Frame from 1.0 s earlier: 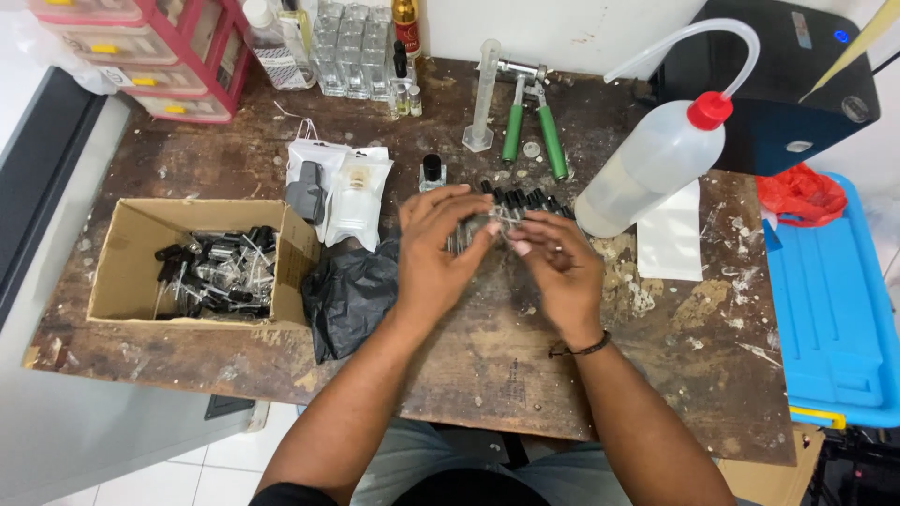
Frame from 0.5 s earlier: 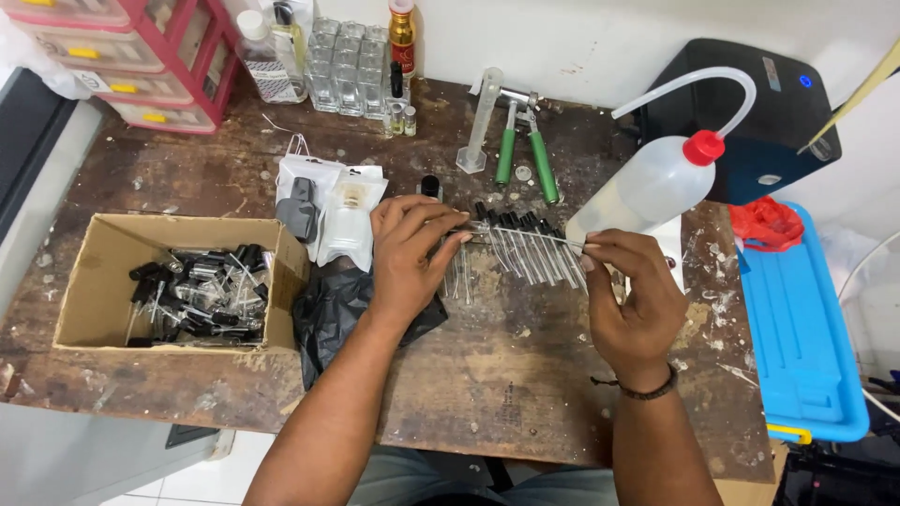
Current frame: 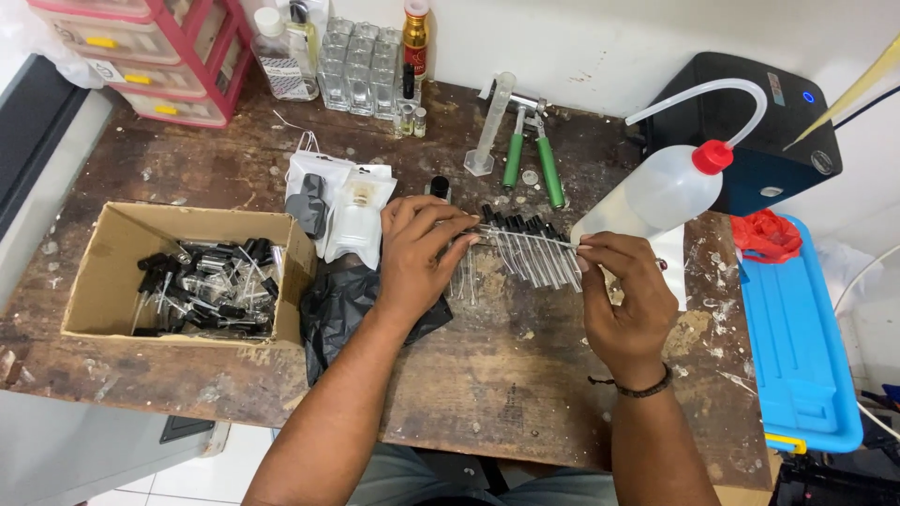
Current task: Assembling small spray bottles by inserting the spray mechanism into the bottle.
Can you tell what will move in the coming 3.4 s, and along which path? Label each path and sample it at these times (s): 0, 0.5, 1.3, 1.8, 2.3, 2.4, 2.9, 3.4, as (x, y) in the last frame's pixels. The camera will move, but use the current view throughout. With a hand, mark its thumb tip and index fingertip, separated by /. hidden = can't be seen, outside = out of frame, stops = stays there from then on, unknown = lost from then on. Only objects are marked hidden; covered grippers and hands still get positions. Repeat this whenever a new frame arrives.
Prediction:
slim clear glass vial: (474, 229) (482, 244) (491, 245) (484, 247) (531, 233) (526, 249) (500, 242) (510, 255)
black spray pump with dip tube: (574, 247) (516, 245) (525, 238) (520, 243) (550, 202) (531, 211) (496, 221) (501, 221)
left hand: (476, 232)/(476, 222) (489, 247)/(489, 234) (491, 248)/(494, 239) (488, 247)/(489, 241) (485, 243)/(496, 218) (449, 217)/(461, 199) (426, 202)/(437, 193) (417, 198)/(427, 190)
right hand: (585, 254)/(581, 251) (514, 248)/(512, 237) (519, 245)/(514, 237) (513, 250)/(512, 236) (526, 234)/(528, 229) (519, 245)/(524, 238) (487, 251)/(499, 251) (426, 319)/(417, 303)

